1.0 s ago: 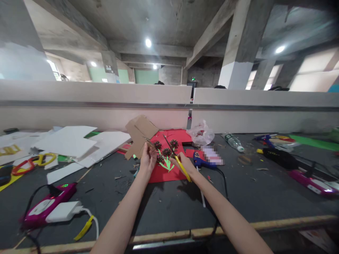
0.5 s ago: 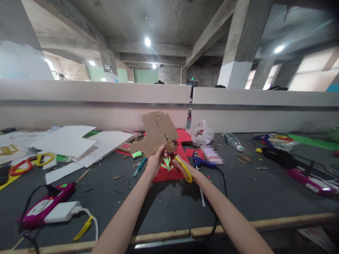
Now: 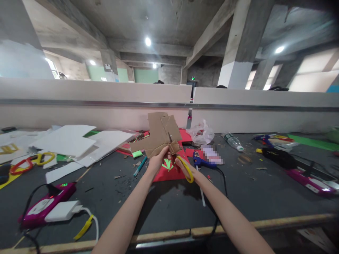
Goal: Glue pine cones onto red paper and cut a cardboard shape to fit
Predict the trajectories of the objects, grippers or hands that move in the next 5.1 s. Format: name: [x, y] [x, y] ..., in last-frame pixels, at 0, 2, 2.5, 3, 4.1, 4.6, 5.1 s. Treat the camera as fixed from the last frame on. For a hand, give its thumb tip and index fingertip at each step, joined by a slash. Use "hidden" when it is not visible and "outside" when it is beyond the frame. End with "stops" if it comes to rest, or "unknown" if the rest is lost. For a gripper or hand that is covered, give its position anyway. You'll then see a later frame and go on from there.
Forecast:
large irregular cardboard sheet: [158, 133] [159, 133] [160, 132] [160, 132] [161, 133] [161, 134] [149, 134]
left hand: [167, 147]/[170, 154] [166, 147]/[166, 152] [168, 146]/[169, 155] [168, 147]/[170, 154] [169, 147]/[170, 155] [169, 148]/[169, 155] [159, 144]/[160, 149]

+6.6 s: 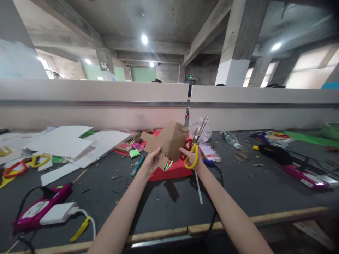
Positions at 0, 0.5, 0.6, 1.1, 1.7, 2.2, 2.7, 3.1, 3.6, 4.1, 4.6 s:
large irregular cardboard sheet: [164, 141] [164, 141] [163, 141] [163, 140] [162, 139] [160, 140] [159, 149] [147, 137] [145, 140] stops
yellow-handled scissors: [195, 145] [191, 146] [193, 146] [195, 147] [195, 146] [195, 147] [190, 149] [195, 144] [190, 146] [182, 148] [179, 152]
rectangular cardboard piece: hidden hidden hidden [178, 144] [177, 144] [177, 145] [176, 161] [179, 147] [176, 148] [169, 165] [169, 165]
left hand: [161, 149]/[164, 147] [165, 149]/[161, 142] [164, 149]/[162, 142] [164, 150]/[164, 145] [164, 149]/[161, 143] [163, 149]/[159, 142] [161, 156]/[159, 150] [150, 144]/[151, 140] [150, 147]/[152, 142] [148, 145]/[150, 141] [158, 148]/[156, 146]
right hand: [180, 148]/[187, 149] [177, 151]/[185, 150] [177, 150]/[185, 150] [178, 150]/[186, 150] [179, 149]/[186, 148] [178, 149]/[186, 149] [176, 155]/[180, 152] [181, 149]/[188, 148] [178, 151]/[183, 151] [176, 154]/[181, 154] [178, 154]/[180, 154]

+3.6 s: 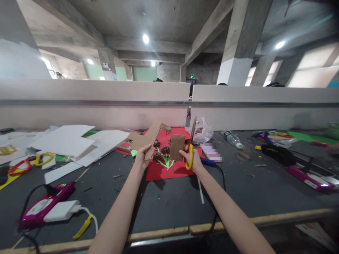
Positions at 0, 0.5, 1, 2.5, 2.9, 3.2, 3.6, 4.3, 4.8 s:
large irregular cardboard sheet: [147, 140] [143, 139] [145, 140] [158, 140] [149, 136] [140, 137] [135, 138] [145, 137] [143, 137]
yellow-handled scissors: [191, 145] [183, 148] [181, 151] [195, 145] [194, 145] [187, 146] [177, 154] [176, 156] [175, 155]
rectangular cardboard piece: [177, 147] [170, 165] stops
left hand: [151, 146]/[154, 141] [150, 144]/[152, 140] [159, 147]/[157, 145] [168, 152]/[167, 152] [163, 147]/[161, 146] [156, 143]/[153, 143] [152, 141]/[149, 142] [162, 143]/[161, 144] [161, 143]/[159, 144]
right hand: [180, 151]/[185, 151] [178, 153]/[182, 153] [180, 153]/[182, 153] [181, 148]/[189, 149] [184, 144]/[183, 150] [180, 147]/[181, 152] [172, 162]/[178, 160] [172, 162]/[172, 162] [171, 162]/[173, 163]

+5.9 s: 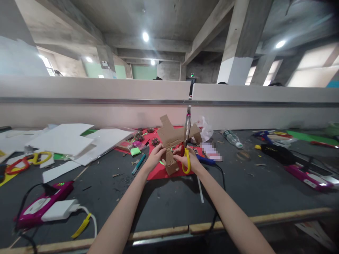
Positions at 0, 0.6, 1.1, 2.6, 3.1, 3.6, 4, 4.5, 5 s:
large irregular cardboard sheet: [174, 135] [160, 134] [156, 137] [142, 137] [143, 137] stops
yellow-handled scissors: [186, 148] [191, 146] [196, 146] [175, 155] stops
left hand: [167, 149]/[165, 151] [161, 143]/[160, 142] [167, 150]/[166, 148] [160, 143]/[159, 142] stops
right hand: [174, 156]/[178, 152] [181, 148]/[185, 148] [182, 146]/[187, 147] [170, 163]/[173, 161] [169, 161]/[173, 162] [169, 159]/[173, 161] [168, 158]/[175, 164] stops

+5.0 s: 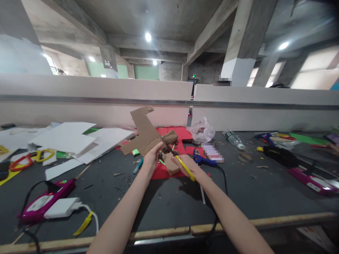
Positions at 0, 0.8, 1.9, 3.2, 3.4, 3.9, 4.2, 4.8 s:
large irregular cardboard sheet: [147, 136] [147, 136] [150, 135] [159, 136] [156, 134] [161, 128] [164, 130] [165, 132]
yellow-handled scissors: [176, 156] [175, 157] hidden [197, 146] [203, 145] [199, 145] [195, 146] [194, 147]
small cardboard strip: [171, 138] [171, 139] [172, 142] [181, 150] [187, 146] [183, 149] stops
left hand: [163, 143]/[162, 142] [162, 144]/[161, 143] [162, 146]/[161, 144] [165, 149]/[169, 149] [159, 145]/[158, 147] [156, 133]/[154, 133] [166, 131]/[162, 129] [179, 177]/[173, 152]

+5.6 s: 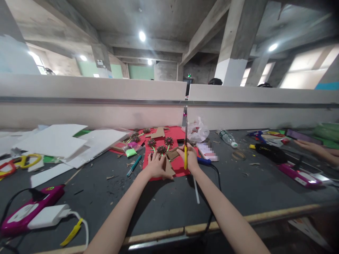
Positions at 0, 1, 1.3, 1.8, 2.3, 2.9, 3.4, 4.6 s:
yellow-handled scissors: [186, 147] [177, 151] [178, 158] [182, 156] [180, 160] [178, 166] stops
rectangular cardboard piece: [168, 168] [168, 168] [168, 168] [168, 168] [168, 168] [168, 168] [167, 169] [163, 151]
small cardboard strip: [173, 155] [152, 146] [153, 147] [154, 149] [157, 151] [171, 153] [177, 151] hidden
left hand: [171, 177]/[166, 155] [153, 147]/[151, 149] [154, 148]/[152, 150] [156, 148]/[154, 150] [157, 149]/[157, 151] [168, 158]/[167, 158] [166, 168]/[160, 160] [152, 145]/[150, 146]
right hand: [179, 149]/[182, 149] [178, 160]/[181, 158] [183, 163]/[180, 163] [186, 161]/[184, 162] unknown

